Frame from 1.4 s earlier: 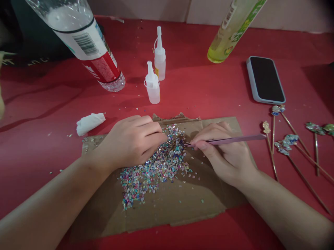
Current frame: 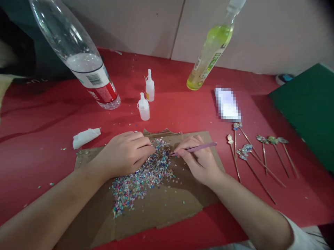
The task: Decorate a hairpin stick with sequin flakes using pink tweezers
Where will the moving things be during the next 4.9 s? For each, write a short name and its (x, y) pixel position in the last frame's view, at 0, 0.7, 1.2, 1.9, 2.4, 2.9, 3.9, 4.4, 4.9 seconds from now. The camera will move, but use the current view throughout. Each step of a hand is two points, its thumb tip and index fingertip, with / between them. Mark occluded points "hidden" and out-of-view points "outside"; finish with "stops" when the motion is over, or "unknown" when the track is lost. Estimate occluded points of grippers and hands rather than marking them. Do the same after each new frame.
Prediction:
pink tweezers: (194, 149) (197, 154) (195, 155) (195, 156) (194, 156) (194, 155) (195, 153) (204, 136) (191, 143)
hairpin stick with blue sequin head: (159, 151) (160, 154) (159, 153) (159, 154) (159, 153) (159, 153) (159, 153) (159, 147) (151, 132)
left hand: (150, 151)/(153, 152) (150, 153)/(156, 153) (150, 154)/(156, 152) (151, 153)/(156, 152) (151, 153)/(157, 152) (150, 154)/(157, 152) (150, 153)/(156, 153) (149, 150)/(157, 149) (143, 136)/(148, 133)
right hand: (180, 149)/(177, 155) (181, 153)/(178, 159) (178, 154)/(176, 160) (177, 155)/(177, 161) (177, 155)/(177, 160) (177, 154)/(176, 160) (177, 152)/(175, 158) (196, 133)/(190, 140) (179, 144)/(175, 146)

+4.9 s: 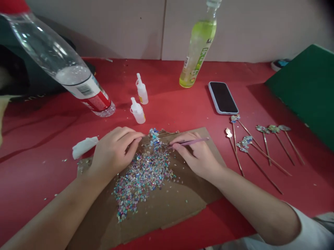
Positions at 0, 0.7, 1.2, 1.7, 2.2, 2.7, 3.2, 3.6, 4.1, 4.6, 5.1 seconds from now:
pink tweezers: (187, 142) (185, 157) (185, 156) (183, 162) (186, 163) (185, 170) stops
right hand: (175, 144)/(171, 147) (170, 160)/(168, 163) (171, 159)/(169, 162) (170, 165)/(167, 167) (167, 169)/(165, 171) (168, 172)/(166, 175) (166, 175)/(163, 177) (168, 174)/(166, 177) stops

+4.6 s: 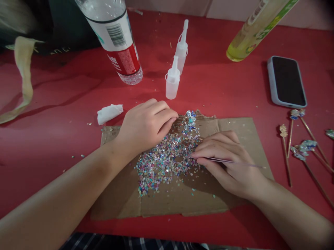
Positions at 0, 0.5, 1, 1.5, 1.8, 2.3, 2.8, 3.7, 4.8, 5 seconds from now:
pink tweezers: (226, 161) (228, 162) (227, 165) (226, 163) (231, 165) (225, 170) (218, 172) (226, 159) stops
hairpin stick with blue sequin head: (181, 116) (181, 116) (181, 116) (180, 116) (183, 116) (188, 117) (186, 117) (183, 114) stops
left hand: (173, 120)/(175, 118) (173, 119)/(175, 118) (173, 119)/(175, 117) (173, 119)/(176, 118) (174, 120)/(176, 118) (179, 122)/(180, 122) (182, 124)/(182, 123) (175, 118)/(176, 116) (178, 120)/(179, 119) (177, 119)/(178, 119)
right hand: (197, 157)/(194, 159) (198, 158)/(195, 160) (198, 159)/(195, 161) (198, 158)/(195, 160) (198, 159)/(194, 158) (197, 162)/(188, 156) (194, 164)/(185, 156) (196, 156)/(195, 158) stops

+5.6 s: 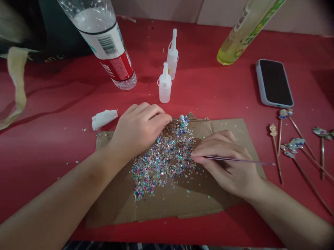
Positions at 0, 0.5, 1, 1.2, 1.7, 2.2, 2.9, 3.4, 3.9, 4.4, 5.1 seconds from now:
pink tweezers: (230, 159) (220, 158) (218, 157) (219, 157) (232, 162) (231, 172) (245, 160) (236, 143) stops
hairpin stick with blue sequin head: (174, 119) (175, 121) (175, 122) (176, 122) (175, 123) (174, 121) (175, 123) (177, 129) stops
left hand: (166, 121)/(168, 121) (166, 122)/(169, 123) (167, 123)/(170, 123) (166, 124)/(170, 123) (168, 124)/(171, 124) (167, 122)/(169, 122) (167, 125)/(170, 124) (169, 130)/(174, 129) stops
right hand: (195, 157)/(195, 160) (190, 156)/(189, 159) (189, 156)/(189, 159) (190, 156)/(190, 159) (197, 156)/(193, 159) (194, 161)/(192, 165) (203, 151)/(200, 155) (207, 138)/(204, 141) stops

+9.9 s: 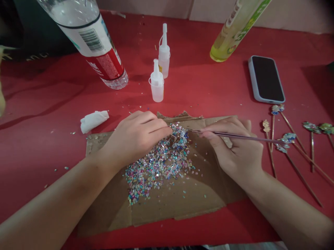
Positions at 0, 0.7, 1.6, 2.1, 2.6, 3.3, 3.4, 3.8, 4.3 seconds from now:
pink tweezers: (234, 136) (237, 148) (217, 182) (215, 188) (206, 186) (200, 188) (195, 196) (198, 189) (196, 189)
right hand: (204, 133)/(200, 136) (205, 143)/(202, 147) (180, 177)/(179, 180) (182, 183)/(181, 185) (173, 177)/(171, 179) (169, 184)/(168, 187) (167, 183)/(163, 186) (167, 178)/(163, 180) (167, 178)/(164, 180)

